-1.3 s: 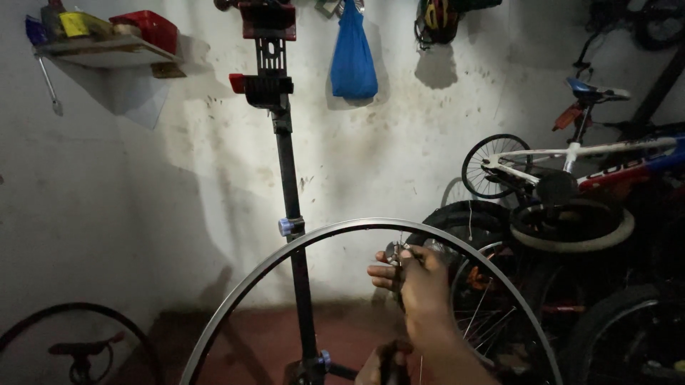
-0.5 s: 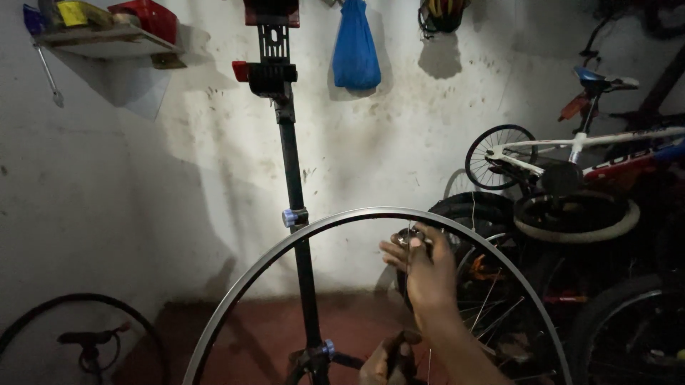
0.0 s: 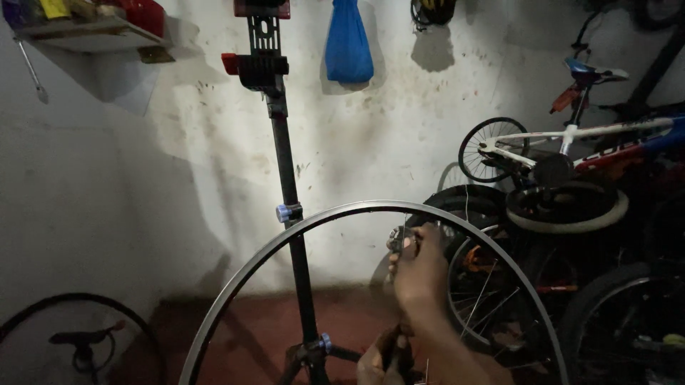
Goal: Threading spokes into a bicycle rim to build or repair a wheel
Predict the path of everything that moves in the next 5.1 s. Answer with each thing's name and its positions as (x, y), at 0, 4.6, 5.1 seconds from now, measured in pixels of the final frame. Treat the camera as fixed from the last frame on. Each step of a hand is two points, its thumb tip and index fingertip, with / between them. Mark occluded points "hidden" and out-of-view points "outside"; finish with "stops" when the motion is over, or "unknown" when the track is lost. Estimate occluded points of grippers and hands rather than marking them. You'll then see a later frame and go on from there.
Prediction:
silver bicycle rim: (372, 205) (402, 199) (403, 199)
round metal spoke wrench: (401, 240) (405, 218) (402, 218)
right hand: (411, 242)/(406, 235) (387, 212)/(407, 208) (413, 214)/(404, 215)

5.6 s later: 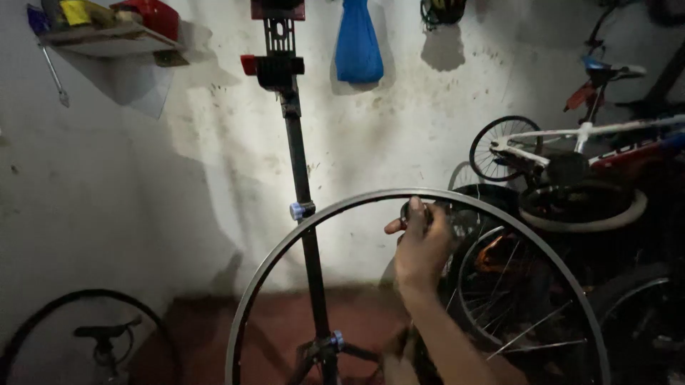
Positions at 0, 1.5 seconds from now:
right hand: (418, 201)/(407, 210) (429, 208)/(410, 224)

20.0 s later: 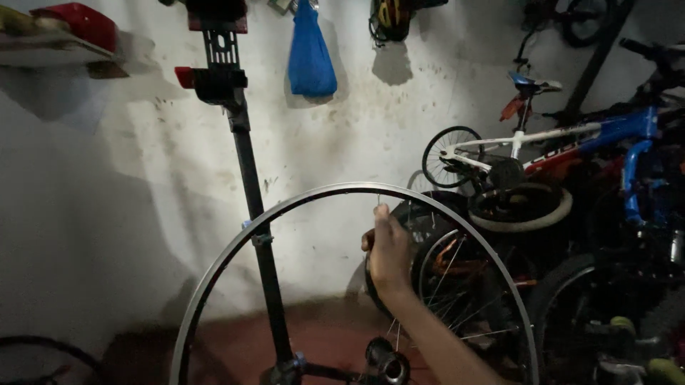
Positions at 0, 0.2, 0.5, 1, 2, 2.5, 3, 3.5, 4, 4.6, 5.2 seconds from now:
silver bicycle rim: (355, 187) (356, 187) (360, 190) (363, 195) (361, 189) (363, 191) (366, 194) (370, 195) (364, 189) (364, 179) (367, 186)
black wheel hub with spokes: (387, 361) hidden hidden hidden hidden hidden hidden hidden hidden hidden (386, 346)
right hand: (387, 212)/(371, 214) (386, 213)/(371, 205) (388, 204)/(369, 226) (366, 212)/(392, 208) (392, 205)/(375, 215) (368, 214)/(387, 205) (371, 213)/(385, 202) (388, 206)/(371, 217) (389, 190)/(362, 204) (417, 126)/(414, 146) (392, 164)/(402, 182)

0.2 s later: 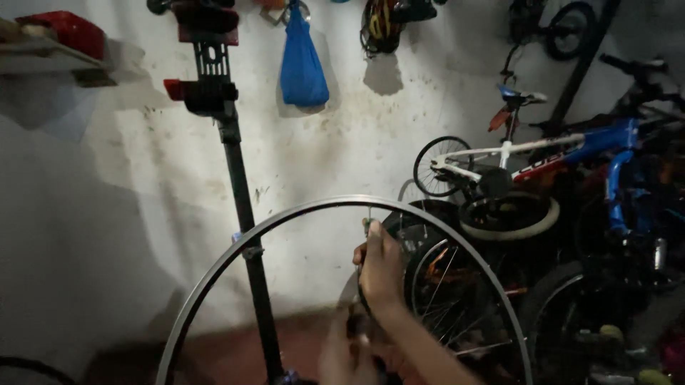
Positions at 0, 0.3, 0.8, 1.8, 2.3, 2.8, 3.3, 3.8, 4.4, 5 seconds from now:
silver bicycle rim: (347, 200) (351, 202) (354, 207) (352, 201) (353, 204) (357, 206) (361, 207) (355, 201) (355, 192) (358, 198)
right hand: (376, 226)/(362, 217) (379, 217)/(360, 239) (357, 225)/(383, 220) (383, 218)/(366, 228) (359, 227)/(378, 218) (362, 226)/(375, 215) (379, 219)/(362, 230) (379, 203)/(353, 217) (406, 140)/(404, 159) (382, 177)/(392, 195)

